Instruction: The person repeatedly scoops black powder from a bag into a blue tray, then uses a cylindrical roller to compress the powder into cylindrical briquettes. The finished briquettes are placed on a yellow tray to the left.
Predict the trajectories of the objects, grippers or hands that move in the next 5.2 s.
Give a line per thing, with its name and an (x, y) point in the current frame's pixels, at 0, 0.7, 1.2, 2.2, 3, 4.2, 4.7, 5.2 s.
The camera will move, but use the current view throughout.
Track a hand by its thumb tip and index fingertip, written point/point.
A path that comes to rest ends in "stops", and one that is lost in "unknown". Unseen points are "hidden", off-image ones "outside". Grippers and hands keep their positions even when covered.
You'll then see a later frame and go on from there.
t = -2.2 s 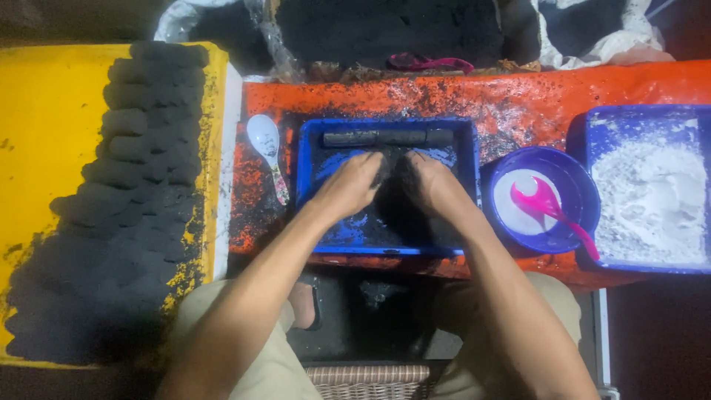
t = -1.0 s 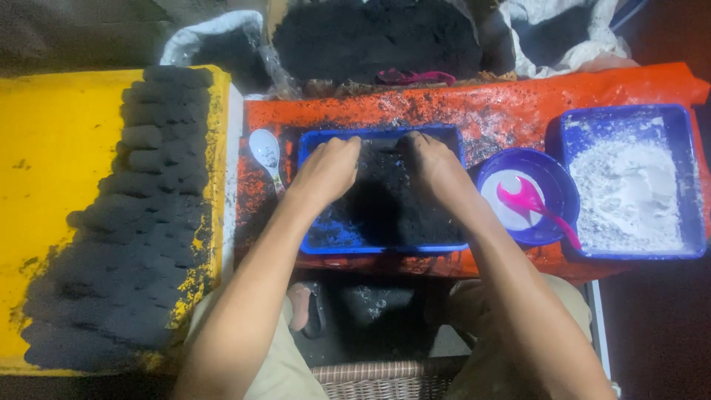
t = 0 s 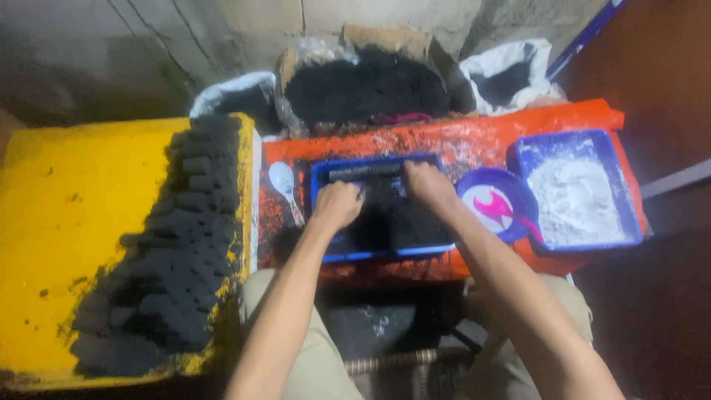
damp black powder mixture: (383, 218) (386, 211) (385, 209) (383, 215) (380, 207) (387, 198) (388, 200) (388, 194)
left hand: (362, 195)/(355, 199) (368, 184)/(364, 189) (362, 182)/(361, 173) (370, 205)/(362, 195) (371, 228)/(377, 203) (360, 180)/(365, 159) (363, 178)/(362, 185) (360, 170)/(371, 154)
right hand: (412, 176)/(408, 174) (410, 175)/(405, 172) (402, 180)/(397, 164) (408, 201)/(405, 198) (390, 217)/(381, 202) (404, 174)/(397, 159) (408, 164)/(405, 158) (406, 161)/(399, 148)

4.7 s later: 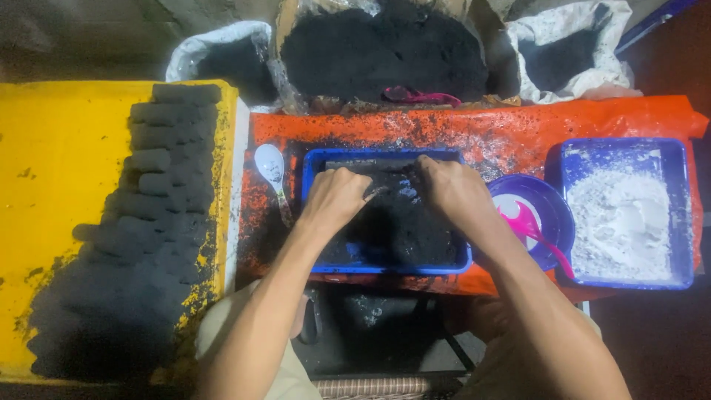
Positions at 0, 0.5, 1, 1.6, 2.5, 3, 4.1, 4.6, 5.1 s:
left hand: (363, 192)/(361, 199) (358, 188)/(375, 166) (374, 184)/(373, 183) (371, 176)/(363, 192) (373, 201)/(372, 188) (374, 257)/(368, 192) (381, 218)/(385, 196) (359, 192)/(370, 179) (367, 188)/(364, 190)
right hand: (423, 181)/(420, 171) (420, 181)/(414, 162) (415, 175)/(419, 167) (417, 180)/(414, 172) (413, 191)/(411, 186) (385, 258)/(399, 187) (407, 207)/(399, 184) (423, 194)/(419, 165) (421, 193)/(421, 166)

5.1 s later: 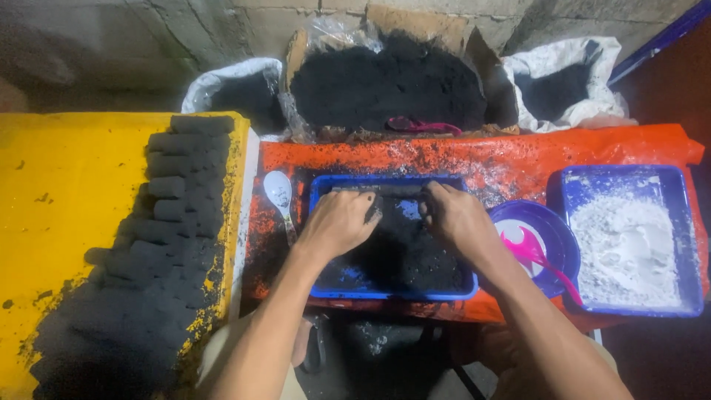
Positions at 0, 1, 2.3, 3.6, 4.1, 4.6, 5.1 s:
left hand: (373, 214)/(370, 216) (369, 215)/(386, 198) (377, 206)/(376, 215) (370, 211)/(373, 217) (384, 215)/(379, 220) (377, 220)/(383, 212) (367, 211)/(380, 196)
right hand: (425, 220)/(424, 193) (424, 202)/(424, 191) (429, 208)/(430, 201) (420, 216)/(422, 212) (423, 217)/(427, 220) (425, 214)/(425, 219) (427, 220)/(418, 204)

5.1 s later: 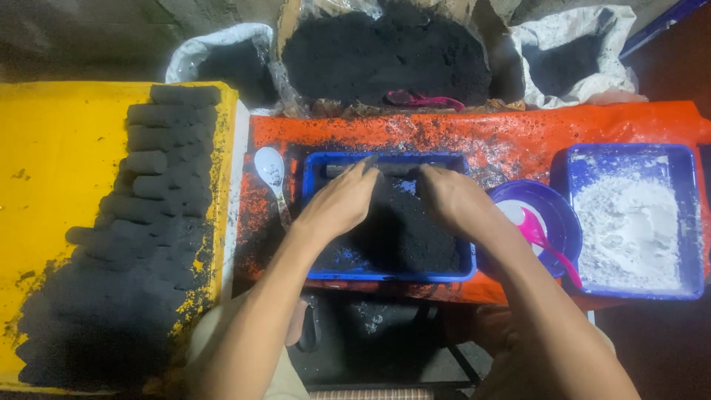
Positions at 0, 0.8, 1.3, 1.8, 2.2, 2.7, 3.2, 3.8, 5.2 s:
damp black powder mixture: (396, 229) (393, 228) (393, 230) (393, 229) (393, 230) (383, 220) (384, 222) (395, 226) (401, 224)
left hand: (363, 189)/(377, 173) (368, 190)/(377, 187) (367, 183)/(375, 183) (364, 187)/(368, 195) (379, 208)/(371, 199) (378, 261)/(375, 196) (377, 233)/(381, 208) (359, 200)/(369, 184) (361, 189)/(377, 163)
right hand: (427, 199)/(418, 182) (421, 180)/(412, 174) (423, 179)/(417, 170) (422, 183)/(416, 165) (404, 207)/(421, 194) (378, 253)/(393, 190) (394, 230)/(385, 210) (414, 204)/(412, 177) (429, 166)/(429, 162)

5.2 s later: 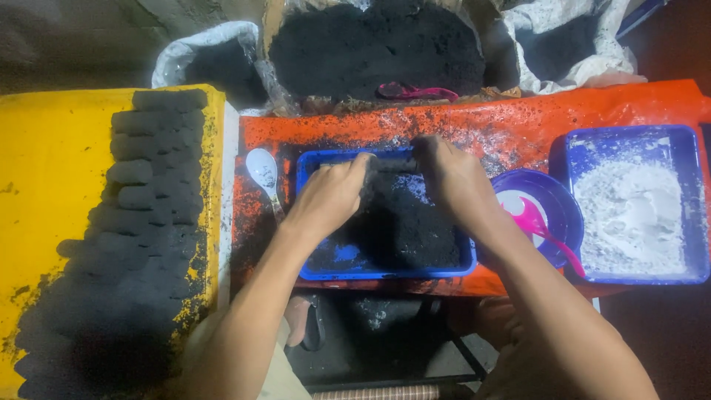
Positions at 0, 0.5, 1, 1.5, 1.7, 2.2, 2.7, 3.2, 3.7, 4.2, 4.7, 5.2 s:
left hand: (352, 188)/(367, 160) (372, 185)/(373, 179) (368, 180)/(373, 176) (376, 196)/(381, 163) (358, 185)/(376, 152) (369, 189)/(369, 185) (352, 193)/(369, 157) (367, 185)/(358, 204) (382, 266)/(373, 203) (398, 240)/(400, 199) (371, 214)/(373, 189) (351, 203)/(354, 181)
right hand: (420, 161)/(420, 157) (415, 173)/(417, 151) (418, 177)/(420, 159) (415, 168)/(413, 154) (418, 170)/(412, 155) (413, 175)/(420, 163) (435, 191)/(423, 172) (436, 204)/(429, 178) (444, 210)/(440, 183) (431, 208)/(431, 182) (446, 211)/(438, 180) (441, 209)/(437, 179)

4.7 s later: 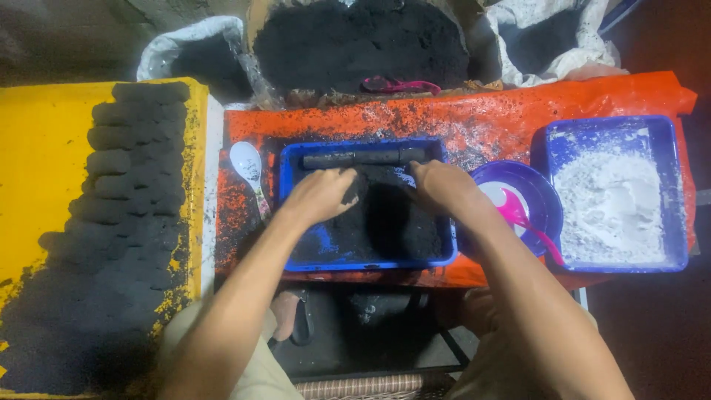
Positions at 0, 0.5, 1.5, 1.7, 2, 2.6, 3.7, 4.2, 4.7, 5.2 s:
damp black powder mixture: (378, 216) (370, 215) (350, 220) (356, 218) (362, 215) (365, 216) (362, 216) stops
left hand: (350, 205)/(353, 180) (326, 192)/(330, 170) (345, 191)/(348, 173) (333, 193)/(343, 171) (334, 172)/(336, 174) (341, 184)/(346, 176) (344, 180)/(338, 186) (319, 202)/(325, 189) (345, 196)/(338, 183) (353, 243)/(335, 193)
right hand: (420, 199)/(414, 170) (416, 197)/(413, 168) (355, 233)/(353, 213) (368, 220)/(362, 201) (381, 185)/(380, 170) (385, 154)/(383, 148) (386, 135)/(400, 162) (392, 158)/(389, 149) (382, 164)/(376, 147) (408, 228)/(389, 182)

